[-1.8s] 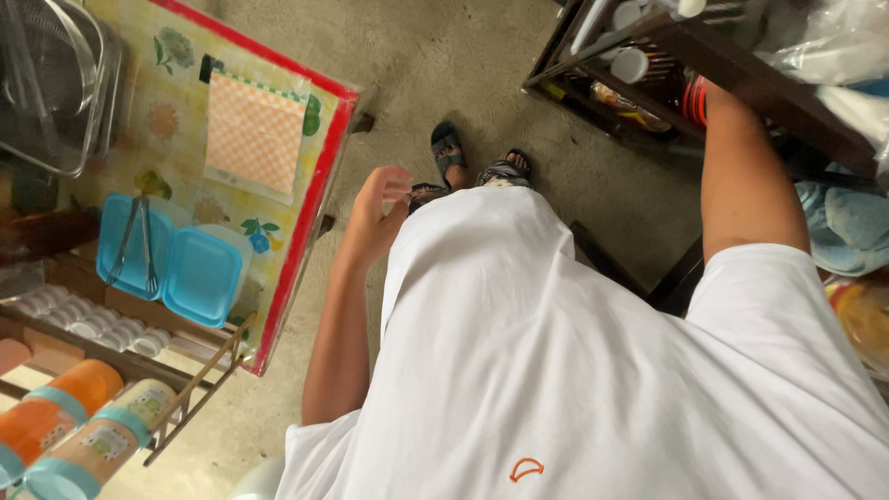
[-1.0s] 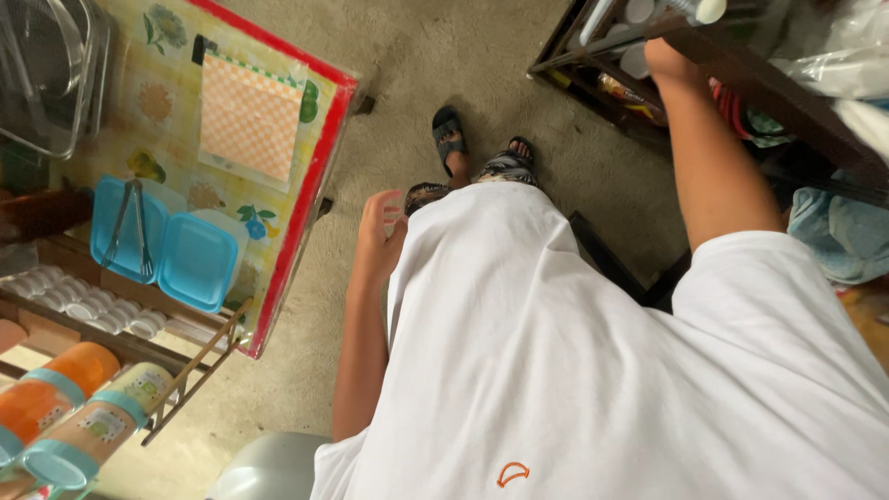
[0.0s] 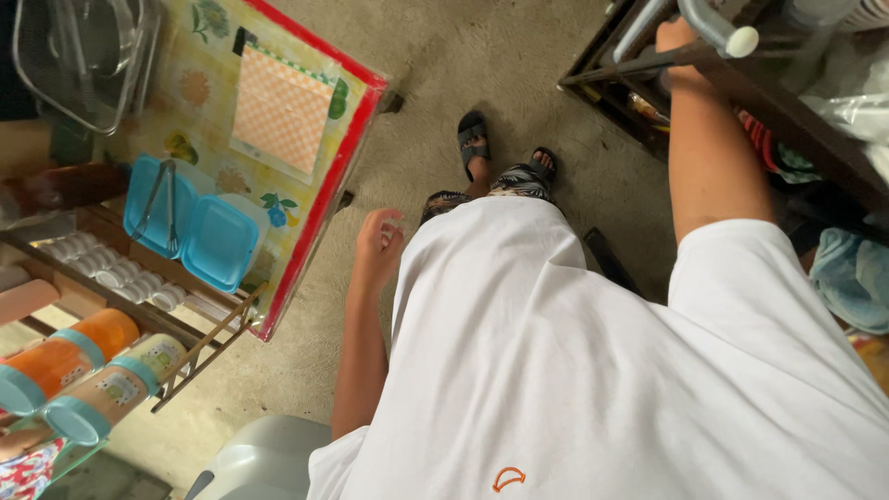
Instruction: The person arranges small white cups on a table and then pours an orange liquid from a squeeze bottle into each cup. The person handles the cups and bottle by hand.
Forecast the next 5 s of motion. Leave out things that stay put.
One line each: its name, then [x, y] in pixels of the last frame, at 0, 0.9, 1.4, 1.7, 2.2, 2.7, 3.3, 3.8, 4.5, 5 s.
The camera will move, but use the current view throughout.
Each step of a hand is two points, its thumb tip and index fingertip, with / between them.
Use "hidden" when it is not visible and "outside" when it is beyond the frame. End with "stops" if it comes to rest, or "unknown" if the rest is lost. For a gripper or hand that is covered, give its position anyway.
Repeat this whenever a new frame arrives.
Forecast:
stack of small white cups: hidden hidden hidden hidden hidden [533, 166] [487, 218] [475, 254] [474, 249] [490, 222]
left hand: [399, 231]/[399, 218] [404, 231]/[405, 220] [415, 241]/[411, 228] [415, 244]/[411, 231] [422, 232]/[420, 216] [526, 144]/[528, 138] [477, 194]/[487, 187] [466, 238]/[471, 220] [467, 232]/[474, 219] [489, 191]/[497, 189]
right hand: [667, 17]/[689, 9] [661, 32]/[687, 13] [659, 35]/[689, 9] [661, 41]/[694, 11] [688, 57]/[733, 26] [517, 186]/[547, 132] [670, 36]/[691, 23] [664, 37]/[682, 27] [666, 36]/[682, 32] [686, 41]/[703, 39]

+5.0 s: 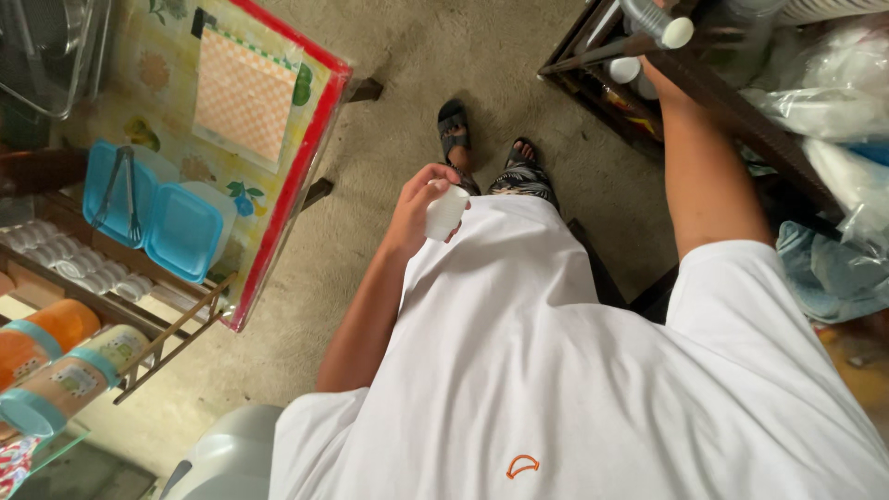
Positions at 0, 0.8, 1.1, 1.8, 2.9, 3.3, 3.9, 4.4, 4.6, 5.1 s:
pack of orange checkered paper: [244, 96] [244, 96] [244, 96] [244, 96] [244, 96] [244, 96] [244, 96] [244, 96] [244, 96] [278, 92]
stack of white lids: [625, 68] [625, 68] [625, 68] [648, 63] [678, 107] [412, 112] [178, 117] [129, 70] stops
stack of small white cups: [446, 212] [478, 190] [492, 187] [403, 248] [381, 214] [266, 148] [248, 169] [249, 175] [246, 182] [246, 182]
left hand: [445, 181]/[454, 180] [492, 157]/[502, 149] [511, 158]/[519, 168] [387, 227]/[405, 231] [362, 200]/[373, 194] [250, 144]/[248, 150] [235, 159]/[219, 174] [245, 159]/[212, 187] [251, 174]/[221, 188] [294, 126]/[274, 113]
right hand: [653, 32]/[670, 30] [515, 169]/[524, 136] [526, 186]/[525, 146] [636, 67]/[659, 48] [680, 104]/[713, 82] [427, 115]/[431, 87] [223, 123]/[193, 99] [220, 37]/outside [256, 29]/outside [245, 65]/[239, 43]

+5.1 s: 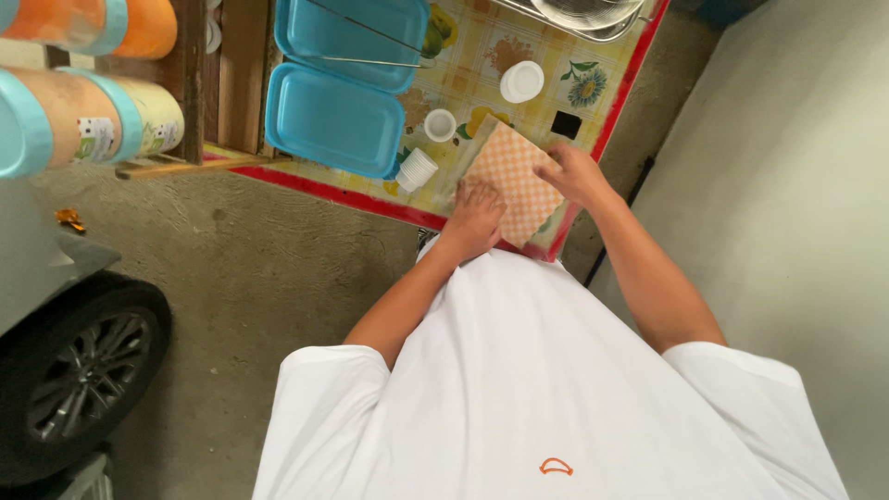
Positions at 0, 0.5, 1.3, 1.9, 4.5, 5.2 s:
pack of orange checkered paper: [513, 183] [476, 152] [354, 115] stops
left hand: [496, 227]/[502, 203] [391, 208]/[389, 190] [347, 195]/[355, 203] [350, 247]/[339, 248] outside/[283, 492] [278, 471]/[281, 467]
right hand: [537, 170]/[550, 149] [561, 133]/[556, 107] [525, 246]/[542, 226] [397, 400]/[419, 400] outside outside/[330, 487]

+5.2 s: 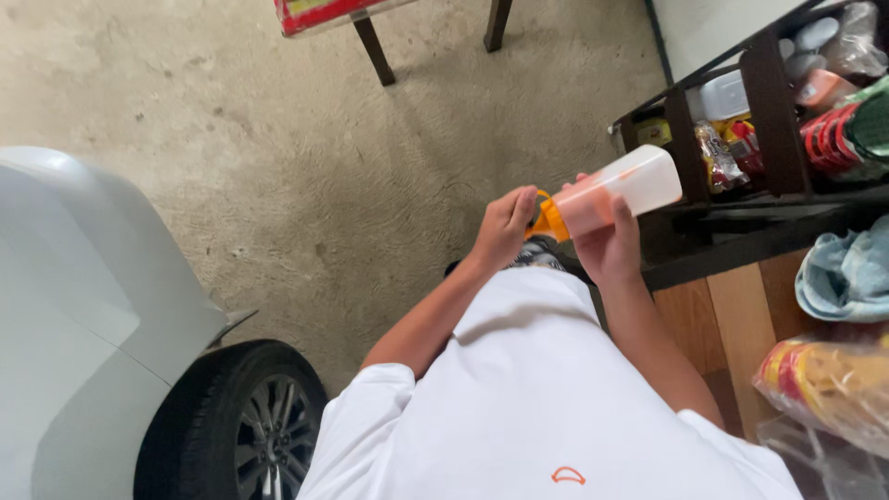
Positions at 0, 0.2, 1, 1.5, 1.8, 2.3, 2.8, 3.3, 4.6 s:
squeeze bottle with orange cap: [608, 194] [633, 104] outside outside outside outside stops
left hand: [531, 191]/[530, 214] [538, 93]/[545, 107] outside outside outside outside outside outside outside
right hand: [630, 197]/[601, 172] [656, 94]/[621, 92] outside outside outside outside outside stops

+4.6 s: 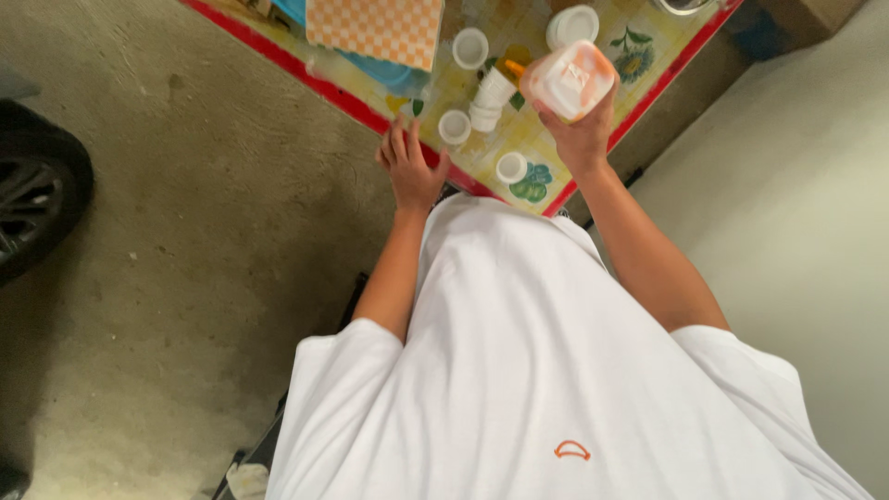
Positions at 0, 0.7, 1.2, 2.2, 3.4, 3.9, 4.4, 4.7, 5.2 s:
stack of small white cups: [490, 97] [494, 91] [485, 79] [485, 79] [486, 91] [484, 92] [489, 85] [487, 78] [492, 92]
small white cup: hidden [472, 120] [418, 107] [413, 100] stops
small white cup: hidden hidden hidden [472, 123] [494, 132] stops
left hand: [453, 149]/[419, 123] [485, 133]/[455, 118] [427, 122]/[389, 92] [468, 126]/[459, 135] [490, 124]/[465, 105] [536, 159]/[530, 118] [494, 95]/[475, 60] [490, 89]/[476, 62] [520, 22]/[505, 5]

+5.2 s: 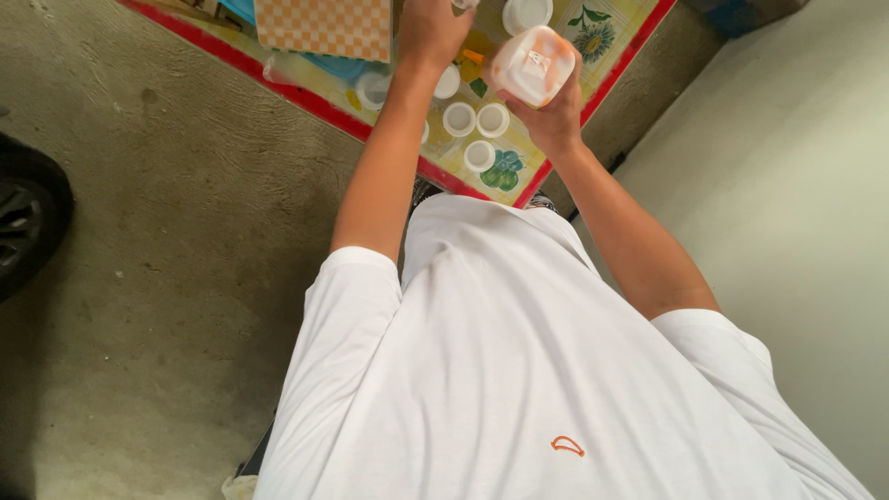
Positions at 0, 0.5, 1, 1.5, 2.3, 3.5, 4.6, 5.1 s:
squeeze bottle with orange cap: [532, 65] [528, 69] [522, 70] [521, 71] [602, 75] [649, 110] [692, 124] [682, 131]
small white cup: hidden hidden [435, 82] [412, 88] [408, 86] hidden hidden hidden
small white cup: hidden hidden hidden hidden [476, 45] [502, 58] stops
right hand: [499, 95]/[547, 43] [497, 98]/[546, 44] [494, 99]/[540, 43] [492, 99]/[534, 45] [568, 96]/[638, 59] [617, 128]/[699, 102] [656, 142]/[740, 126] [647, 146]/[731, 128]

